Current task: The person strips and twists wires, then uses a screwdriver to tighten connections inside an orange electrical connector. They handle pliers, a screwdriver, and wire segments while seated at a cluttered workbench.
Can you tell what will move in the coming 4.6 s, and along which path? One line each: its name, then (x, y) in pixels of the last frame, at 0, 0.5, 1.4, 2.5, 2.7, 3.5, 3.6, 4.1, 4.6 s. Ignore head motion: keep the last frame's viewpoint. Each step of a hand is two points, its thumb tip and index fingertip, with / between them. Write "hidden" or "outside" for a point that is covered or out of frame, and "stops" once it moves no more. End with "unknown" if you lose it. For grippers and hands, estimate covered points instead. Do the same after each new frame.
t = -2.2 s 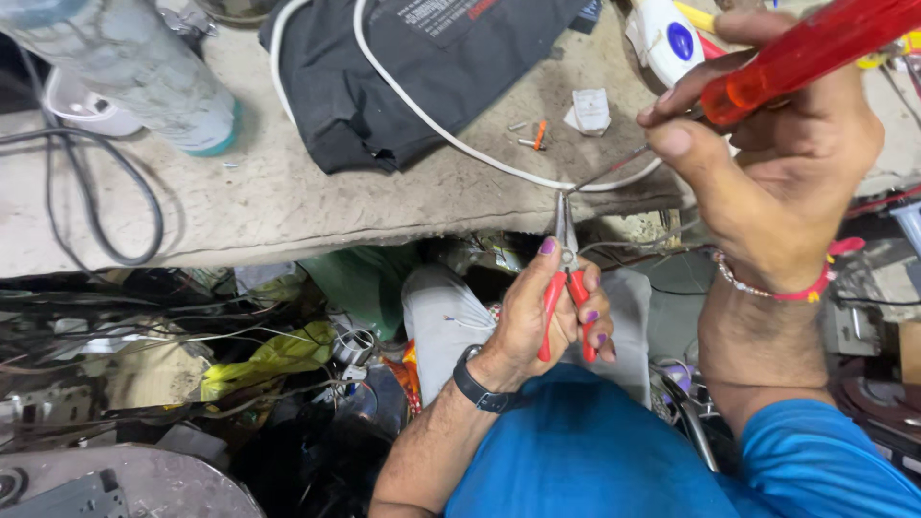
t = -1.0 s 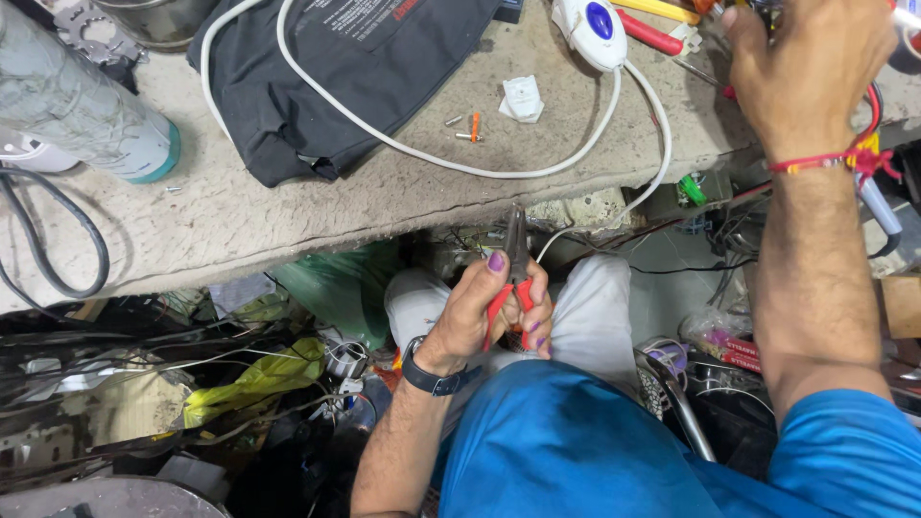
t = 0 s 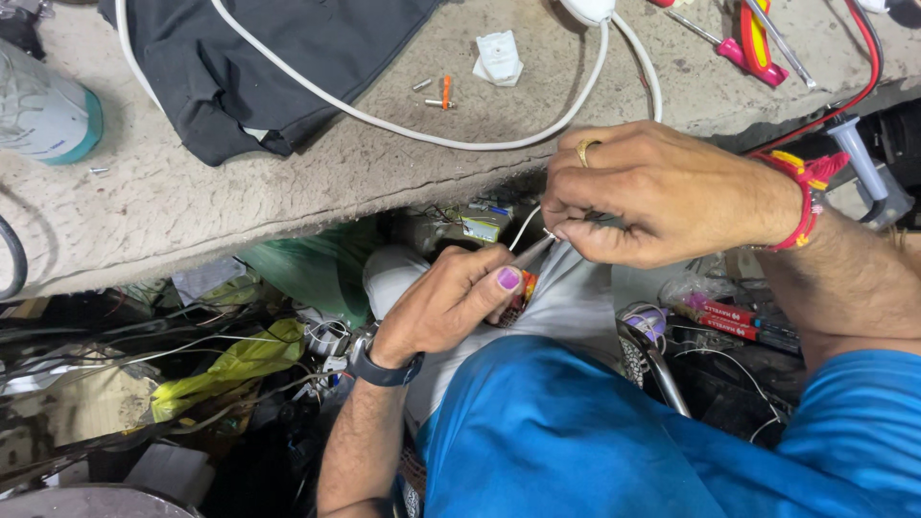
red-handled needle-nose pliers: (521, 268) (509, 259) (514, 251) (387, 81) stops
small metal plug pin: (551, 235) (536, 221) (577, 107) (527, 160) (522, 160) hidden hidden hidden hidden
left hand: (516, 274)/(503, 299) (499, 264)/(492, 295) (532, 277)/(542, 225) (514, 183)/(513, 157) (512, 178)/(508, 162) (499, 231)/(511, 198) (504, 202)/(500, 186) (267, 370)/(260, 354) (378, 347)/(378, 350)
right hand: (566, 238)/(568, 224) (568, 210)/(574, 200) (591, 112)/(579, 105) (549, 159)/(537, 151) (543, 171)/(530, 155) (535, 202)/(534, 199) (525, 205)/(523, 199) (559, 291)/(560, 292) (593, 295)/(594, 290)

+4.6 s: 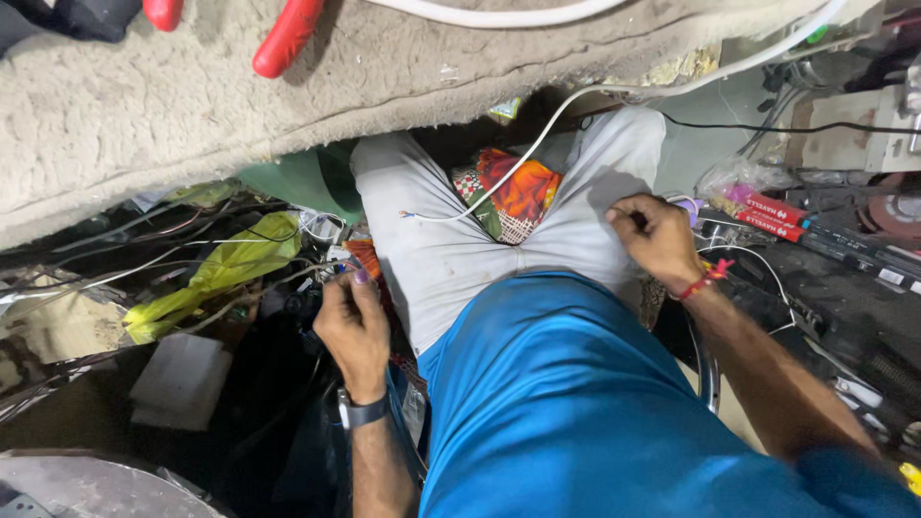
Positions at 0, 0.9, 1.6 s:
left hand: (358, 277)/(359, 279) (424, 314)/(413, 330) (451, 305)/(447, 322)
right hand: (617, 218)/(618, 211) (715, 234)/(703, 274) (679, 184)/(696, 149)

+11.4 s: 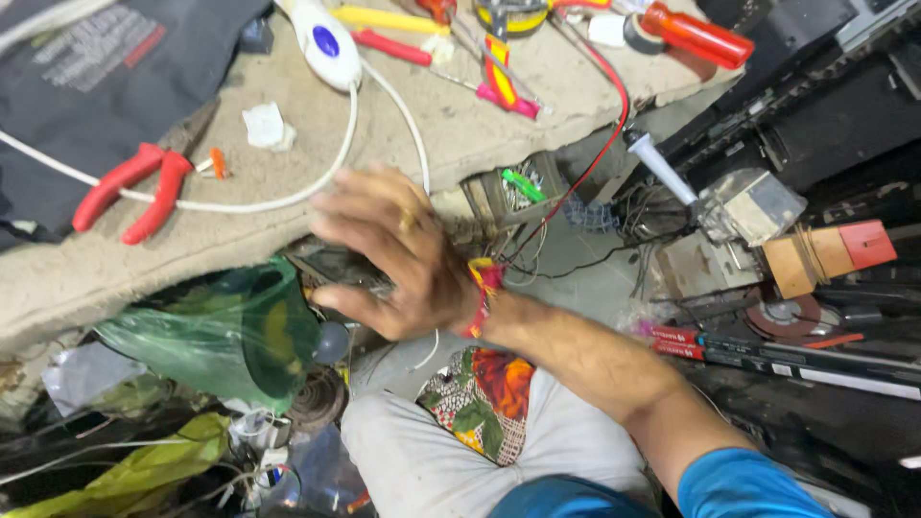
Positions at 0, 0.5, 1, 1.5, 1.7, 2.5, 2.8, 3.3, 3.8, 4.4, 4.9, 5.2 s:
white plug housing: hidden hidden hidden hidden hidden hidden (473, 414) (476, 407) (440, 404) (349, 77) hidden hidden
red-orange connector insert: hidden hidden hidden hidden hidden hidden (483, 400) (486, 392) (485, 388) (508, 333) (504, 344) (482, 361)
right hand: (322, 300)/(322, 226) (689, 84)/(695, 71) (561, 5)/outside outside outside (491, 395)/(480, 390) (492, 389)/(486, 382) (492, 376)/(488, 369) (499, 376)/(501, 355) (523, 337)/(520, 324) (523, 336)/(526, 318) (493, 352)/(485, 341)

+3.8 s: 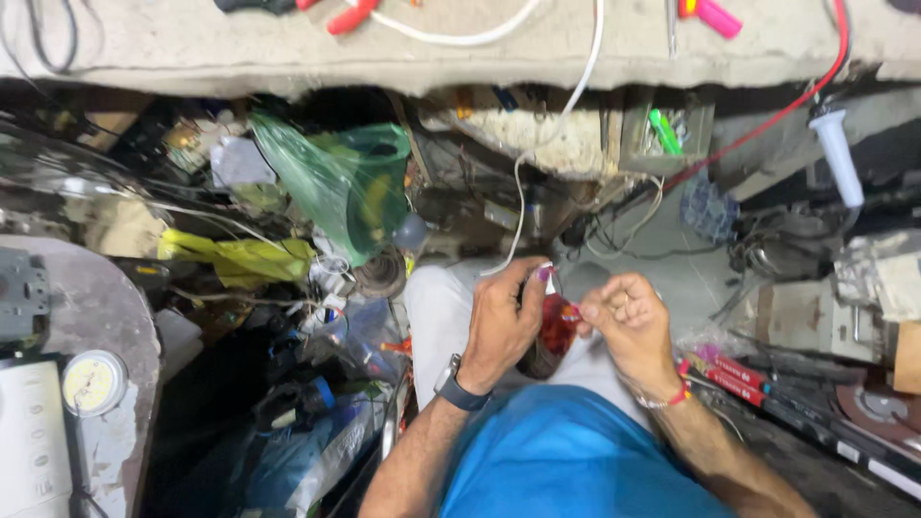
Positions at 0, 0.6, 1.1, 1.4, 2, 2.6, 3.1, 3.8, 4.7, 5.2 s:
white plug housing: (550, 281) outside hidden hidden hidden hidden hidden hidden outside outside
red-orange connector insert: (570, 311) (613, 275) (597, 291) (581, 291) hidden hidden hidden hidden hidden hidden
small metal plug pin: hidden hidden hidden hidden hidden (560, 293) (558, 291) hidden (561, 143) (577, 66)
left hand: (544, 273)/(549, 263) outside (611, 270)/(623, 237) (586, 281)/(594, 261) (569, 308)/(566, 293) (563, 281)/(559, 280) (561, 279)/(557, 279) (561, 284)/(556, 287) (570, 150)/(573, 135) outside
right hand: (591, 307)/(601, 291) (635, 283)/(638, 271) (640, 278)/(652, 265) (606, 276)/(602, 265) (584, 313)/(581, 300) (580, 289)/(571, 282) (582, 283)/(572, 283) (571, 298)/(562, 286) unknown

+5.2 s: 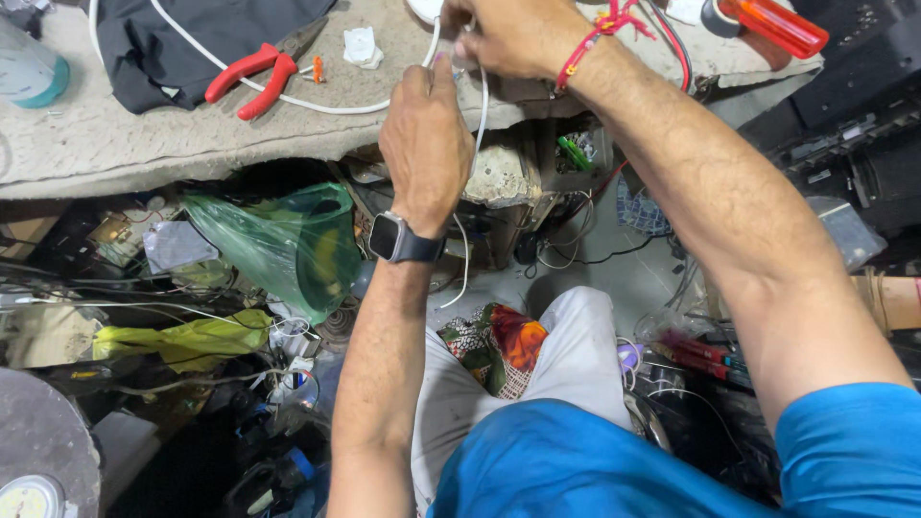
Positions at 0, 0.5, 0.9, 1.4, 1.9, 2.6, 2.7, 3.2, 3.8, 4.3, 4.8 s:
white plug housing: (530, 66) (530, 66) (530, 66) (530, 66) (530, 66) (562, 101) (559, 105) (573, 110) (684, 57) (661, 46) (661, 46)
red-orange connector insert: hidden hidden hidden hidden (603, 146) (570, 123) (573, 125) (590, 137) (629, 179) (583, 198) hidden
small metal plug pin: (487, 156) (493, 109) stops
left hand: (448, 94)/(443, 55) (397, 427)/(371, 419) (391, 433)/(374, 437) (368, 358)/(356, 364) (377, 342)/(351, 315) (546, 92)/(561, 67) (541, 94)/(565, 66) (558, 116)/(590, 65) (646, 71)/(684, 23) (576, 166)/(566, 153) (545, 161)/(533, 154)
right hand: (456, 44)/(458, 31) (616, 335)/(639, 343) (573, 337)/(591, 342) (559, 301)/(572, 334) (586, 300)/(605, 304) (564, 107)/(571, 78) (561, 105)/(570, 86) (589, 102)/(595, 96) (650, 144)/(642, 150) (613, 162)/(598, 142) (596, 170)/(577, 153)

